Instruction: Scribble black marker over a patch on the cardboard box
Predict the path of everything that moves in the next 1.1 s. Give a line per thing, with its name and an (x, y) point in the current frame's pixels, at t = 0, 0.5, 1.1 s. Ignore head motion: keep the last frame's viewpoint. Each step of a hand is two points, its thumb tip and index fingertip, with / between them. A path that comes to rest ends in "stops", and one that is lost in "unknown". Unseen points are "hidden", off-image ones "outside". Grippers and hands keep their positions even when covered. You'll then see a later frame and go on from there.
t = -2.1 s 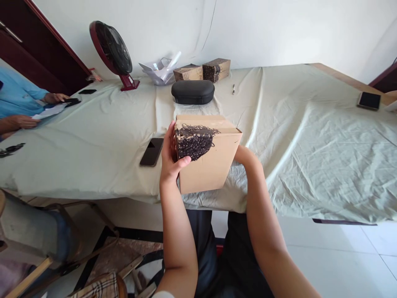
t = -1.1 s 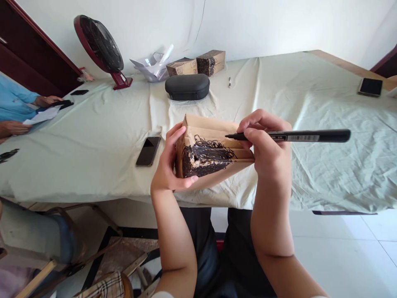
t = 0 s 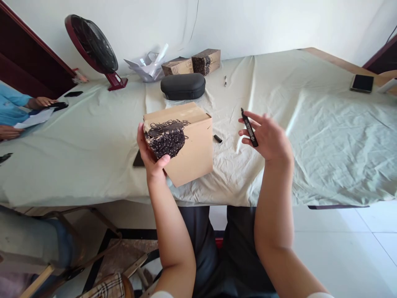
black marker pen: (249, 127) (231, 145) hidden
left hand: (163, 169)/(140, 125) (158, 169)/(142, 125) (165, 161)/(145, 125)
right hand: (257, 114)/(243, 117) (232, 149)/(227, 146) (216, 141)/(218, 138)

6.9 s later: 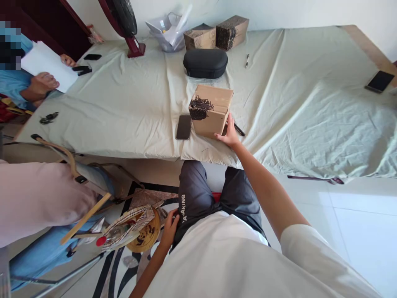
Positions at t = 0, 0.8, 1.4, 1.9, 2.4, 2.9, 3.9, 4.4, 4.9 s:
cardboard box with black scribbled corner: hidden (215, 118) (215, 116) (218, 116) (224, 115) (225, 139) (228, 134) (233, 126) (235, 143)
left hand: (180, 213)/(181, 210) (208, 228)/(219, 221) (226, 221)/(230, 220) (222, 204)/(224, 206) (212, 173)/(211, 170) (206, 136)/(192, 115) (211, 158)/(189, 123) (212, 149)/(190, 122) unknown

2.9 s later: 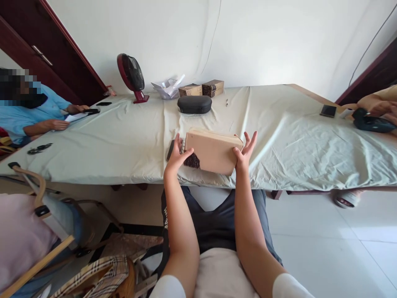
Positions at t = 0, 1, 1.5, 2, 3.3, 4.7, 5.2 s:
cardboard box with black scribbled corner: (213, 152) (215, 146) (219, 138) (221, 149) (215, 132) (221, 147) (213, 148)
left hand: (194, 149)/(182, 134) (200, 170)/(177, 137) (200, 160)/(179, 140) unknown
right hand: (234, 149)/(258, 132) (231, 162)/(231, 145) (232, 158)/(228, 138) (235, 173)/(233, 134) (218, 158)/(240, 129) (220, 171)/(219, 160) unknown

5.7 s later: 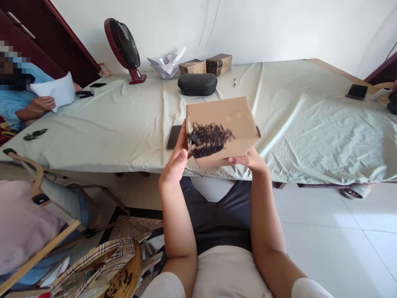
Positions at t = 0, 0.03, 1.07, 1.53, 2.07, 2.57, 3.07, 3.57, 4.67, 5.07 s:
cardboard box with black scribbled corner: (221, 132) (222, 132) (203, 140) (203, 140) (207, 140) (208, 139) (216, 137) (210, 139) (204, 137) (197, 137)
black marker pen: hidden hidden (240, 139) (239, 130) (243, 136) (250, 167) (281, 91) (229, 108) (248, 135) (242, 142)
black marker cap: hidden hidden (234, 135) (233, 120) (242, 127) hidden hidden hidden hidden (228, 138)
left hand: (193, 149)/(190, 119) (197, 152)/(189, 120) (199, 156)/(179, 128) (199, 156)/(179, 128) (201, 158)/(183, 128) (201, 158)/(182, 127) (210, 159)/(186, 123) (208, 159)/(183, 124) (200, 154)/(179, 126) (194, 154)/(174, 129)

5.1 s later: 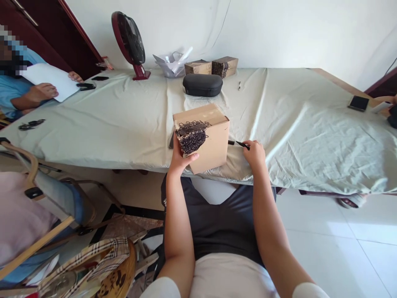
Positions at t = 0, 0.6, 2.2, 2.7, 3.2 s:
cardboard box with black scribbled corner: (202, 138) (205, 139) (210, 136) stops
black smartphone: (172, 141) (172, 141) (179, 133) (168, 133) (149, 141)
left hand: (198, 156)/(178, 128) (199, 157)/(179, 129) (191, 138)/(178, 132) (180, 140)/(157, 134) (172, 140)/(148, 133)
right hand: (246, 148)/(242, 143) (228, 141)/(227, 139) (218, 162)/(221, 130) (218, 158)/(226, 127) (214, 163)/(233, 129)

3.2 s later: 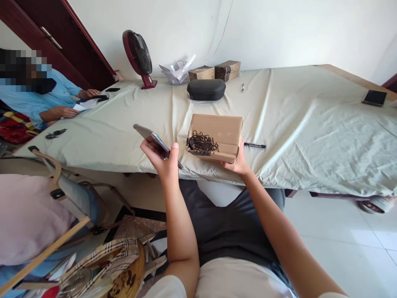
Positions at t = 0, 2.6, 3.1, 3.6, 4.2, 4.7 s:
black smartphone: (156, 144) (181, 146) stops
left hand: (177, 143)/(156, 137) (197, 146)/(192, 127) (224, 156)/(195, 123) (219, 153)/(194, 125) (220, 153)/(195, 125) (224, 155)/(196, 124)
right hand: (218, 165)/(237, 131) (232, 155)/(229, 143) (232, 151)/(226, 145) (231, 151)/(227, 144) (231, 149)/(227, 142) (232, 147)/(227, 142)

